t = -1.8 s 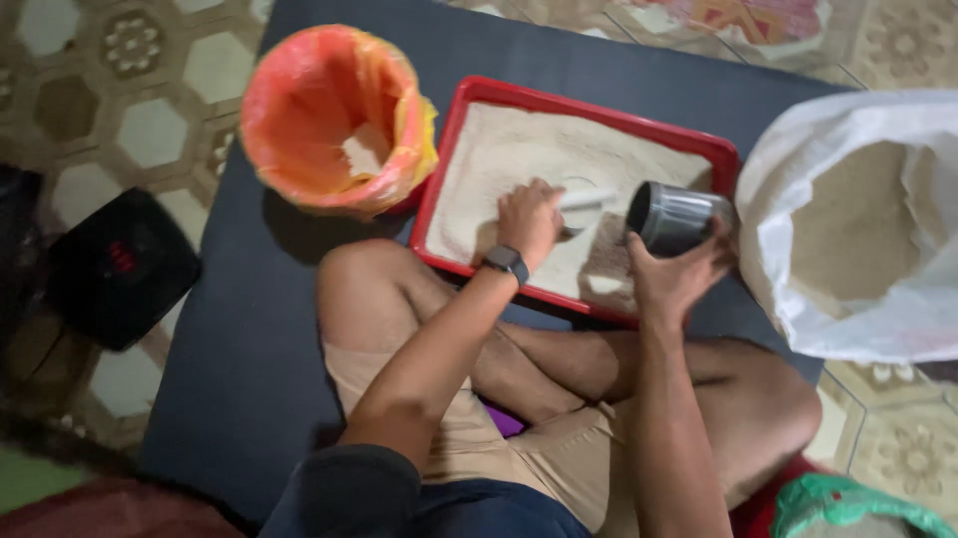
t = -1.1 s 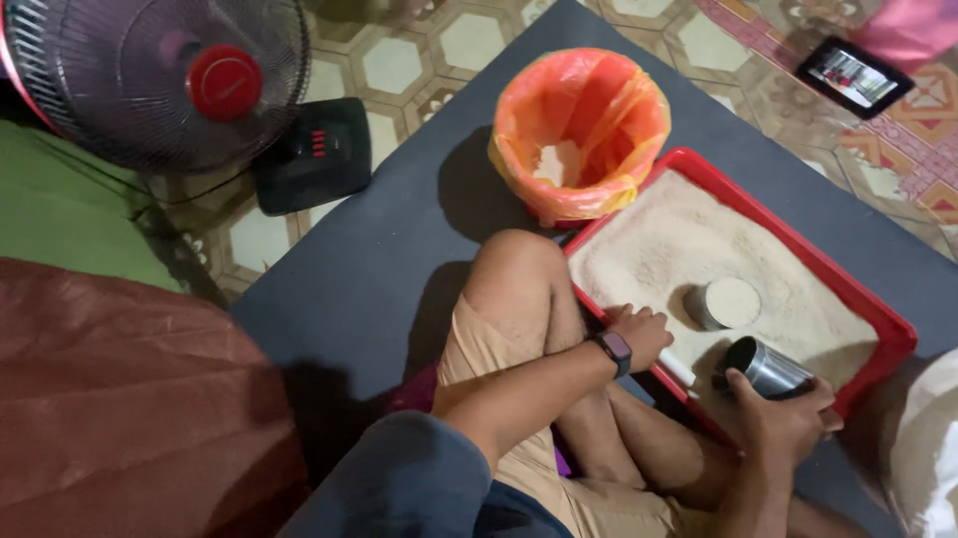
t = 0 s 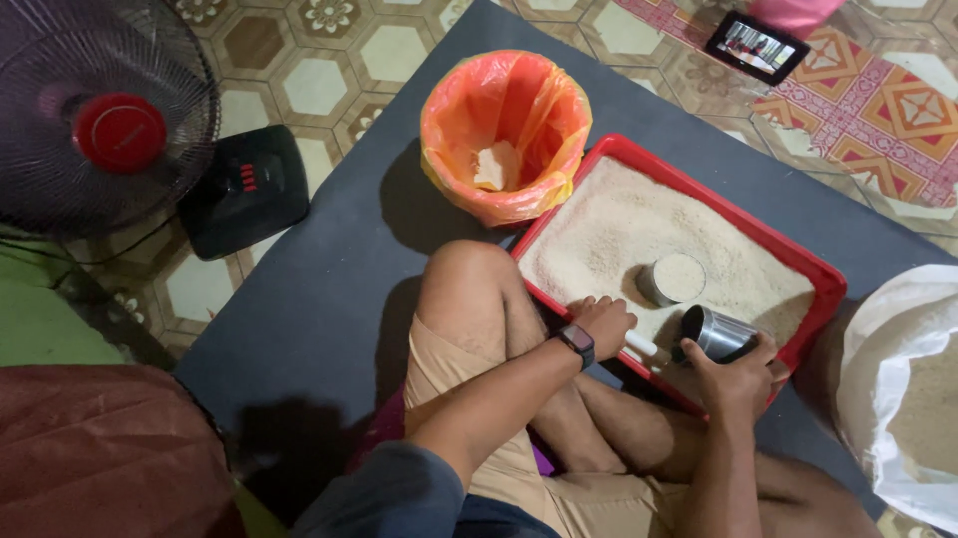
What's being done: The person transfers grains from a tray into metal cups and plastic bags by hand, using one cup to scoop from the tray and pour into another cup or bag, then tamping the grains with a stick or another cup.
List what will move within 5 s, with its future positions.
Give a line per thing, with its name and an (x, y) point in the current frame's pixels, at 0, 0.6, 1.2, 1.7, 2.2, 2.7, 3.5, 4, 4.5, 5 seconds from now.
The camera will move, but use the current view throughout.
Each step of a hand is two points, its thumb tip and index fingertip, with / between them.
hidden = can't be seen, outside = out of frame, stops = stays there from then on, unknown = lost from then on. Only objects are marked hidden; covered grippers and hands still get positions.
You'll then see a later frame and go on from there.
white stick: (632, 339) (632, 338) (652, 341) (669, 337) stops
left hand: (619, 331)/(622, 330) (620, 337)/(623, 332) (625, 346)/(626, 331) (635, 324)/(632, 320) (634, 317)/(634, 314) (638, 319)/(633, 316) (637, 311)/(649, 304) (641, 304)/(653, 296) (636, 313)/(651, 297) (637, 315)/(653, 298)

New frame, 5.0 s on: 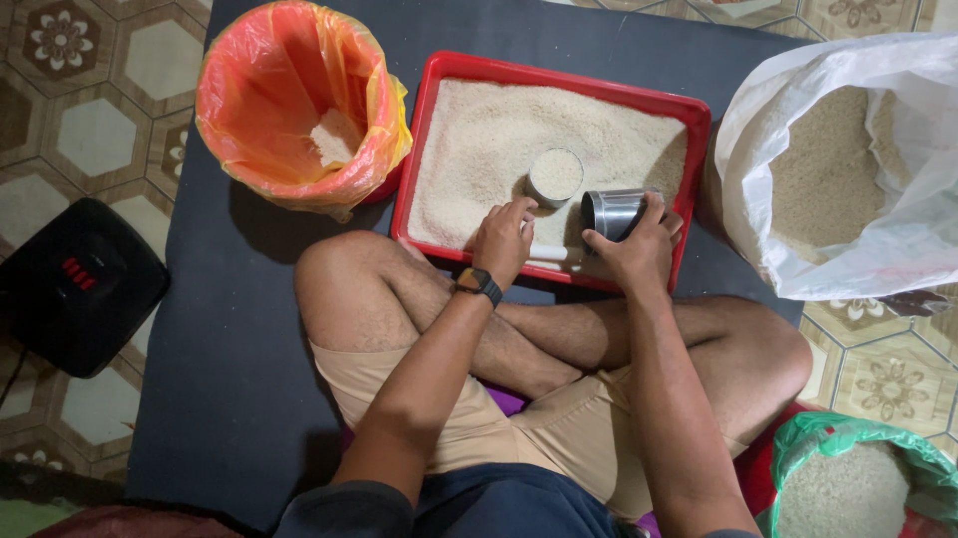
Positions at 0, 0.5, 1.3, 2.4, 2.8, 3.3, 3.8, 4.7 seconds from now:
small steel cup: (554, 178) (554, 178) (554, 178) (485, 104) (345, 71) (305, 85) stops
left hand: (530, 229)/(535, 207) (529, 228)/(537, 209) (530, 229)/(527, 187) (519, 124)/(445, 68) (345, 69)/(255, 31) (275, 66)/(232, 57) (259, 67)/(272, 55) (248, 65)/(275, 52)

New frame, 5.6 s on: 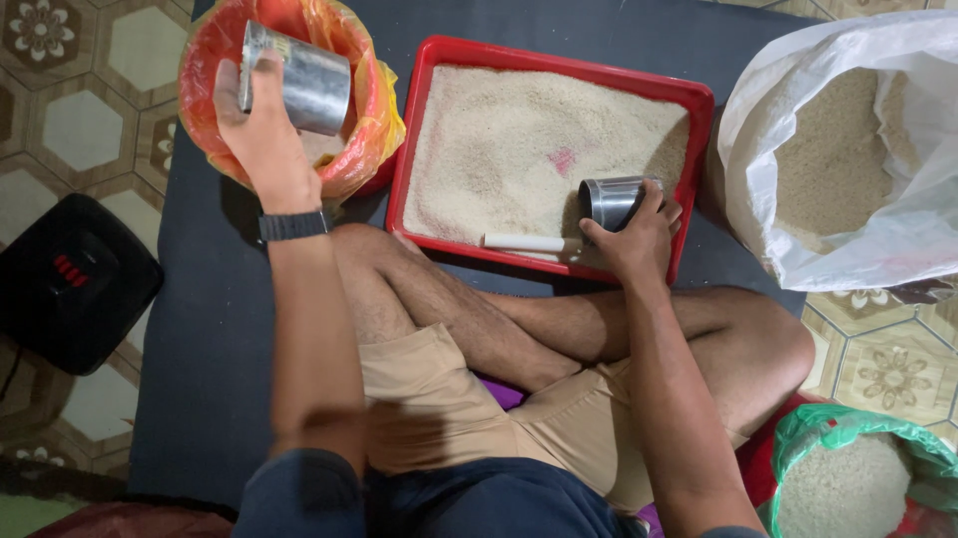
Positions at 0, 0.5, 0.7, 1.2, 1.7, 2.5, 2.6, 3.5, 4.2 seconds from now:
small steel cup: (298, 81) (442, 129) (481, 171) (481, 188) (477, 181) (448, 175) (447, 176) (467, 145) (548, 153)
large steel cup: (615, 202) (614, 200) (620, 195) (527, 84) (520, 127) (640, 136) (640, 139) (562, 175) (630, 138)
left hand: (266, 63)/(231, 56) (433, 121)/(391, 90) (487, 148)/(443, 142) (503, 179)/(476, 190) (514, 217)/(473, 158) (485, 196)/(422, 157) (484, 201)/(421, 156) (506, 162)/(444, 139) (553, 190)/(551, 191)
right hand: (588, 227)/(647, 180) (586, 224)/(648, 179) (587, 221)/(654, 171) (527, 135)/(554, 42) (530, 184)/(547, 87) (605, 170)/(671, 113) (603, 173)/(664, 116) (566, 167)/(585, 168) (632, 162)/(681, 147)

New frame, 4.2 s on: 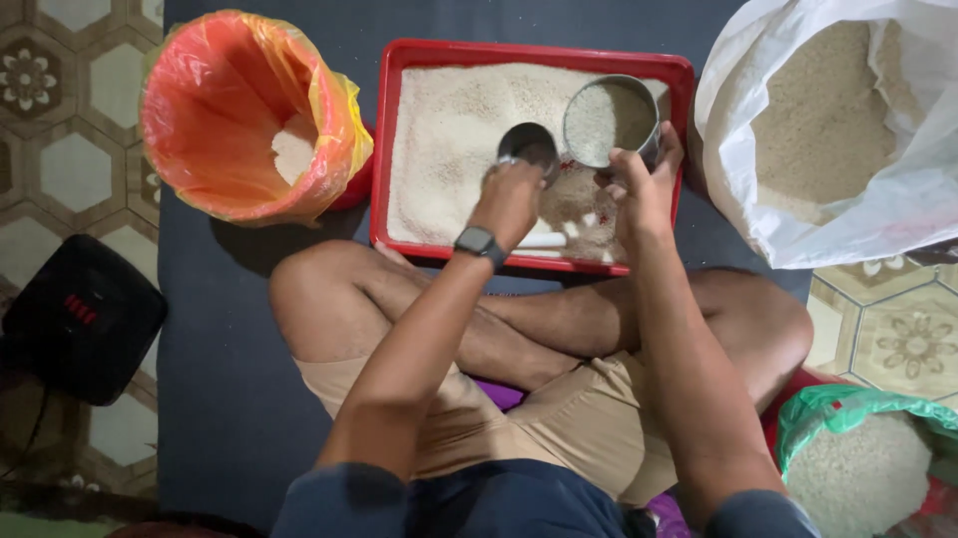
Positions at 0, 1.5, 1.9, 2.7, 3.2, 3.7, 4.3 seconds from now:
left hand: (541, 185)/(539, 186) (540, 243)/(539, 202) (534, 243)/(535, 213) (533, 245)/(540, 193) (549, 249)/(544, 228) (507, 244)/(508, 241) (512, 249)/(512, 240)
right hand: (616, 150)/(667, 127) (570, 176)/(651, 118) (571, 175)/(650, 115) (571, 180)/(641, 118) (570, 182)/(635, 117) (575, 182)/(628, 116) (571, 179)/(611, 131)

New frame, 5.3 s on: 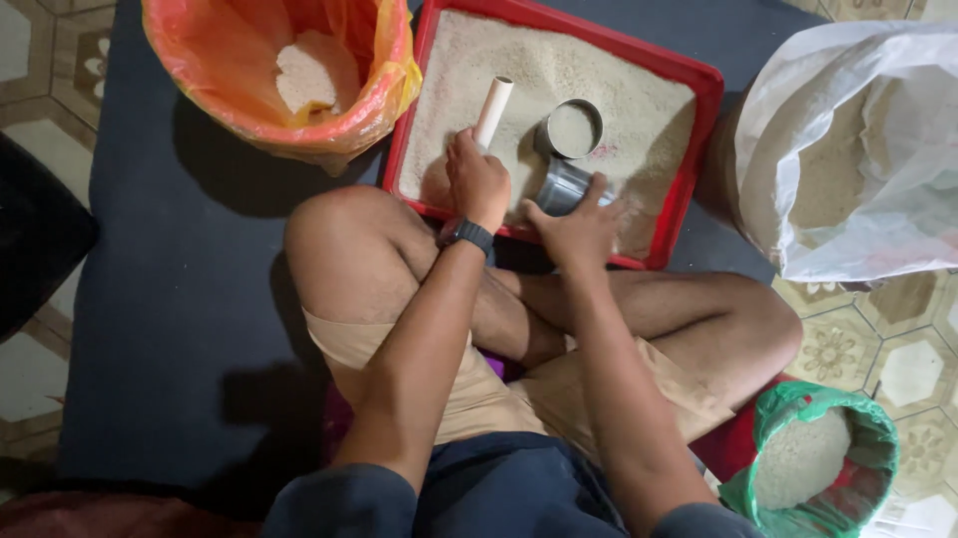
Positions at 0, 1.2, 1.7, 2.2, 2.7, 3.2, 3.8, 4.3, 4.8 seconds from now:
large steel cup: (572, 191) (678, 129) (686, 86) (668, 73) (654, 175) (641, 186) stops
white stick: (488, 120) (481, 105) (487, 105) (489, 96) (530, 72) (566, 81) (587, 109) (571, 111) (544, 180)
left hand: (486, 155)/(475, 127) (493, 145)/(480, 122) (498, 144)/(490, 127) (500, 148)/(489, 124) (524, 124)/(517, 84) (542, 121)/(551, 76) (549, 136)/(571, 98) (529, 131)/(556, 108) (506, 194)/(528, 173)
right hand: (523, 205)/(598, 176) (634, 157)/(738, 117) (632, 136)/(728, 67) (629, 136)/(693, 58) (620, 206)/(690, 146) (596, 209)/(657, 167) stops

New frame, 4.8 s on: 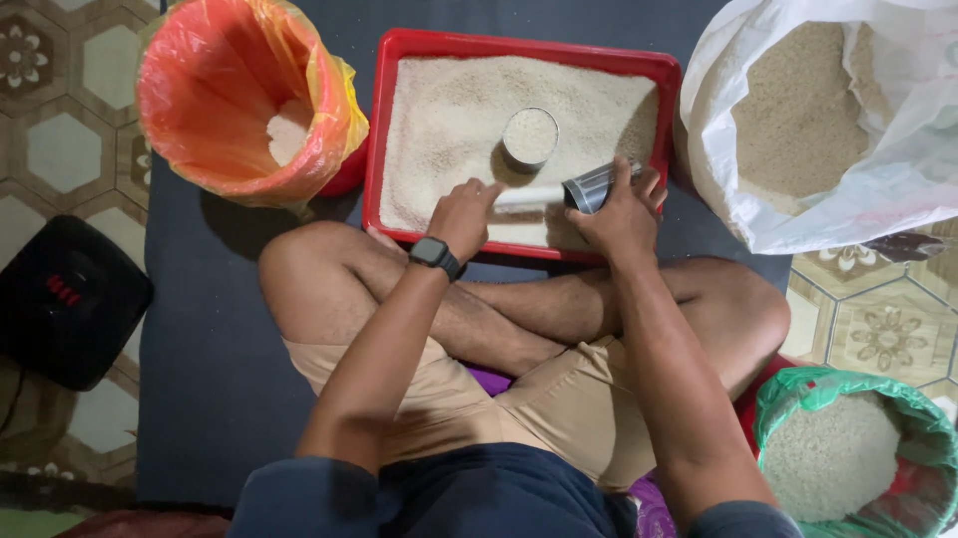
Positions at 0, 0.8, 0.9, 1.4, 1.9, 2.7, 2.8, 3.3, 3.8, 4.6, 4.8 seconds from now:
small steel cup: (528, 140) (528, 140) (528, 140) (536, 139) (535, 135) (273, 67) (263, 67) (224, 70) (223, 70) (227, 71) (232, 73)
white stick: (522, 197) (515, 226) stops
left hand: (480, 213)/(501, 192) (498, 218)/(499, 218) (498, 219)/(499, 214) (554, 167)/(516, 106) (559, 157)/(519, 89) (258, 48)/(168, 25) (235, 50)/(168, 38) (164, 60)/(184, 33) (145, 59)/(187, 29) (150, 52)/(191, 32) (175, 53)/(202, 38)

